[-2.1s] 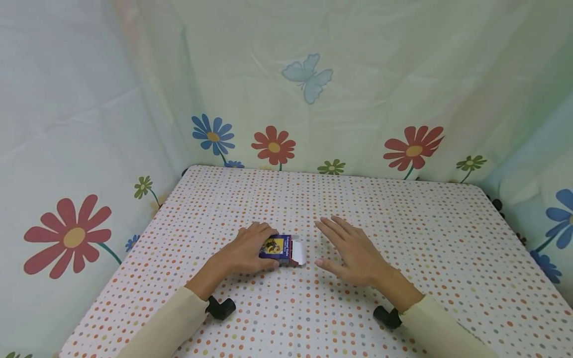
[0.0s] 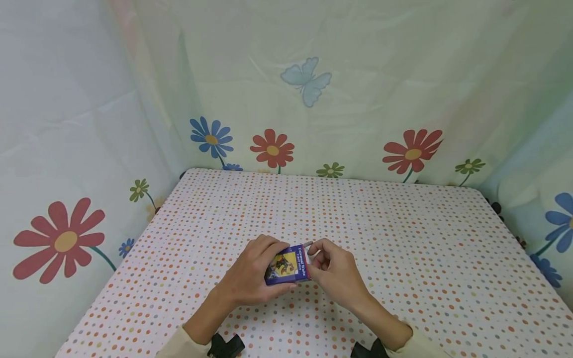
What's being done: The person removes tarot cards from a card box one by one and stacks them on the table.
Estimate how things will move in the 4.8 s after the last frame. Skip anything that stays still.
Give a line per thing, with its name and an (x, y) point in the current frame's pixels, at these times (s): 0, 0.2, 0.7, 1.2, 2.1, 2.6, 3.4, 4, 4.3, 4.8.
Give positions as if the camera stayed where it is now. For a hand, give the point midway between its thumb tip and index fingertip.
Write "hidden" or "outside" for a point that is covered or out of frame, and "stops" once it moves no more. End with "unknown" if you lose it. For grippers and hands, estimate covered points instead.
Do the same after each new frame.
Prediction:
purple tarot card box: (286, 265) (287, 265) (286, 264) (285, 263) (281, 259) stops
black tarot card with blue, yellow and red picture: hidden hidden hidden (306, 259) (305, 254) (309, 249) (310, 240) (313, 239) stops
left hand: (305, 267) (305, 267) (305, 266) (305, 265) (301, 260) (299, 259) stops
right hand: (320, 262) (320, 263) (323, 266) (323, 265) (328, 249) (336, 239) (342, 233) (347, 233) (350, 235) (349, 228)

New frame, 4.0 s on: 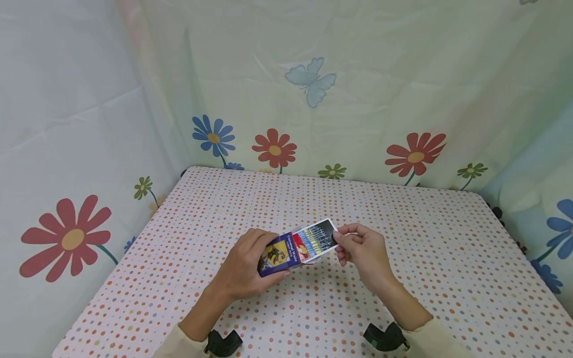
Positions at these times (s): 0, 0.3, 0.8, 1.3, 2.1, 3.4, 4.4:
right hand: (349, 235) (351, 237) (350, 230) (349, 227) (344, 219) (338, 226) (338, 223)

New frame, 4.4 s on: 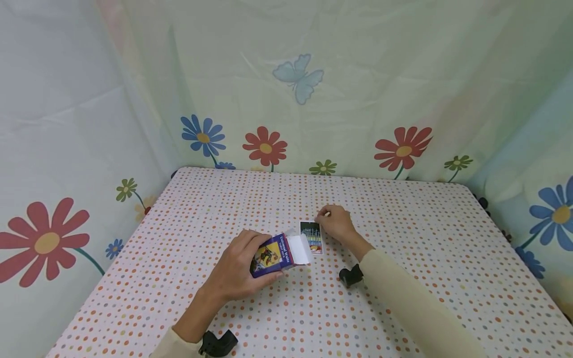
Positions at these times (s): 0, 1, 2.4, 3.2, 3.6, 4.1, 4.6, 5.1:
dark striped tarot card with white figure: hidden hidden hidden hidden (294, 253) (296, 251) (297, 248) (301, 244)
right hand: (331, 219) (330, 226) (315, 246) (309, 257) (309, 257) (312, 253) (317, 248) (325, 238)

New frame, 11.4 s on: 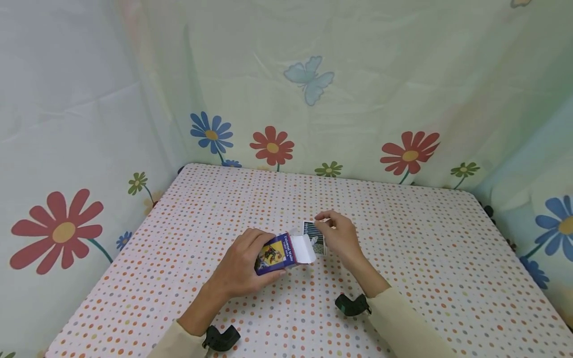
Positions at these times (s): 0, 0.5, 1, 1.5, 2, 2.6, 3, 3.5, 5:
right hand: (329, 221) (324, 227) (315, 239) (312, 249) (312, 252) (310, 254) (311, 257) (312, 258) (319, 239)

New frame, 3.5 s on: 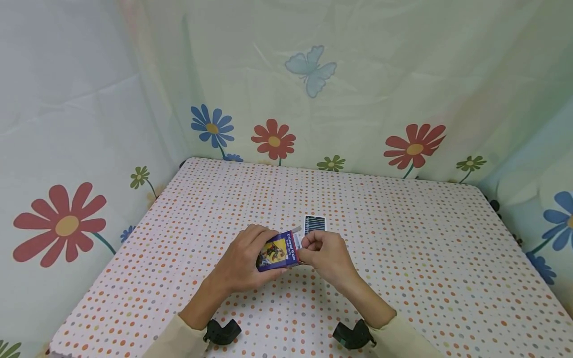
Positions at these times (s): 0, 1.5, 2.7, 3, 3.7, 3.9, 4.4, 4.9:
white tarot card with colorful figure: (299, 243) (302, 240) (305, 239) (305, 237) (308, 234) (308, 233) stops
right hand: (313, 253) (320, 234) (326, 232) (329, 231) (335, 229) (336, 227) (339, 221) (340, 214)

